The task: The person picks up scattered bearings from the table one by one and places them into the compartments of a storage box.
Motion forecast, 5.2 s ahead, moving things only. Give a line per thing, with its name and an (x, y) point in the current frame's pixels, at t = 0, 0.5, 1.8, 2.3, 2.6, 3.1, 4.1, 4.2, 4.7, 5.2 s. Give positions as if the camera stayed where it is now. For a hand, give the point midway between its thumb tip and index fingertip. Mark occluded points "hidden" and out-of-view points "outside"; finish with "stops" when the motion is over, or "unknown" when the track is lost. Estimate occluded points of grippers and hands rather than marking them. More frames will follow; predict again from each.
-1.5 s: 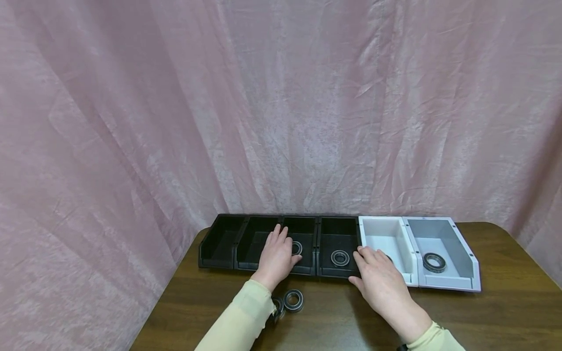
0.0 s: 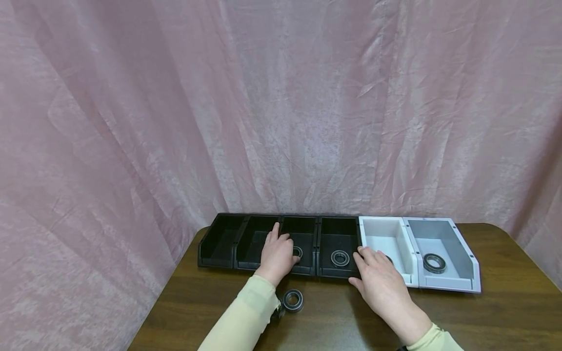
left hand: (293, 254) (293, 251) (297, 270) (296, 285) (296, 292) (294, 300) stops

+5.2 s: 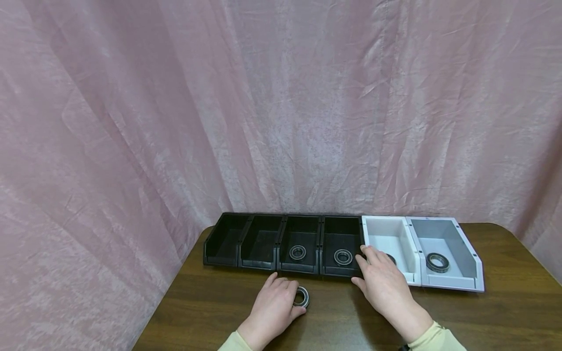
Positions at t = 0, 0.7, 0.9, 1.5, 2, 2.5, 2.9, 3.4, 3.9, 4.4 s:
metal ball bearing: (299, 297) (300, 295) (300, 295) (300, 295) (300, 286) (296, 273) (290, 260) (280, 249) (274, 245) (268, 242)
left hand: (298, 299) (299, 296) (299, 296) (298, 296) (299, 285) (296, 272) (290, 260) (280, 249) (273, 243) (266, 241)

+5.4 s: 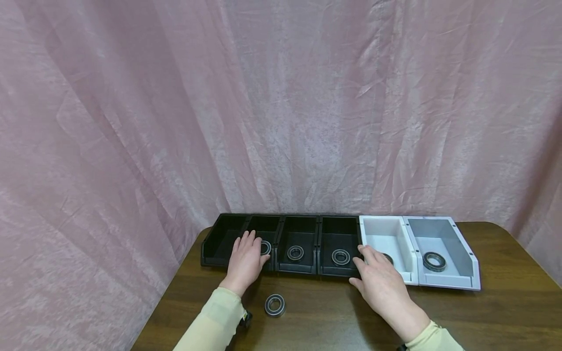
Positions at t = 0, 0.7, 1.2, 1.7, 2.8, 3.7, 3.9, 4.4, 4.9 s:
left hand: (262, 247) (263, 246) (264, 247) (264, 248) (264, 246) (263, 242) (263, 242) (268, 250) (275, 264)

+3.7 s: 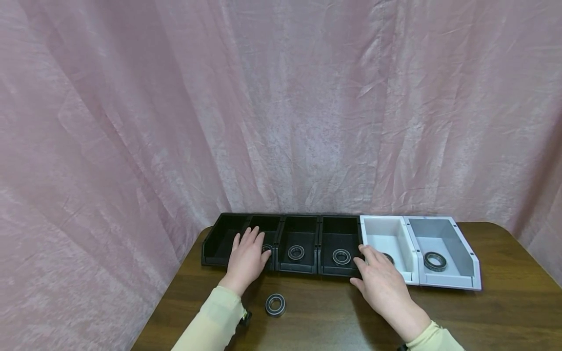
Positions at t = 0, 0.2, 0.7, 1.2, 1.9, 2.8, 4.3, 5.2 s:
left hand: (264, 242) (264, 242) (269, 249) (275, 263) (279, 281) (280, 287) (281, 304) (278, 306)

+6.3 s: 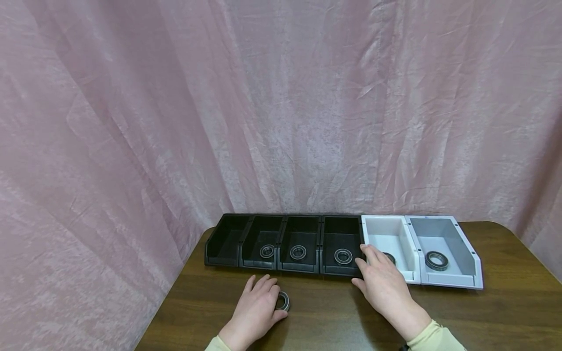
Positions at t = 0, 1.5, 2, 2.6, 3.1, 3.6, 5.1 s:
metal ball bearing: (280, 302) (277, 282) (265, 262) (252, 248) (243, 242) (239, 242) (230, 245)
left hand: (281, 303) (277, 281) (265, 262) (251, 248) (242, 241) (237, 241) (229, 244)

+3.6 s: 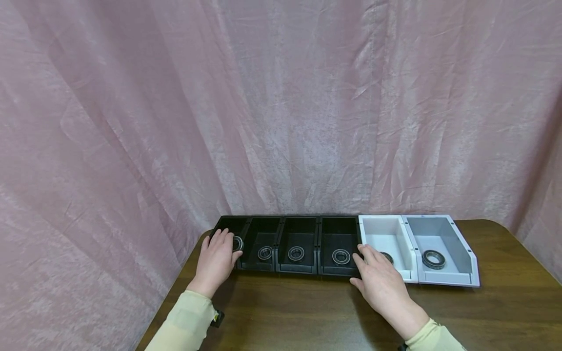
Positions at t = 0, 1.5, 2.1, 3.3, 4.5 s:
metal ball bearing: (236, 244) (228, 247) (225, 247) (231, 246) hidden
left hand: (234, 243) (227, 246) (224, 246) (229, 246) (226, 256)

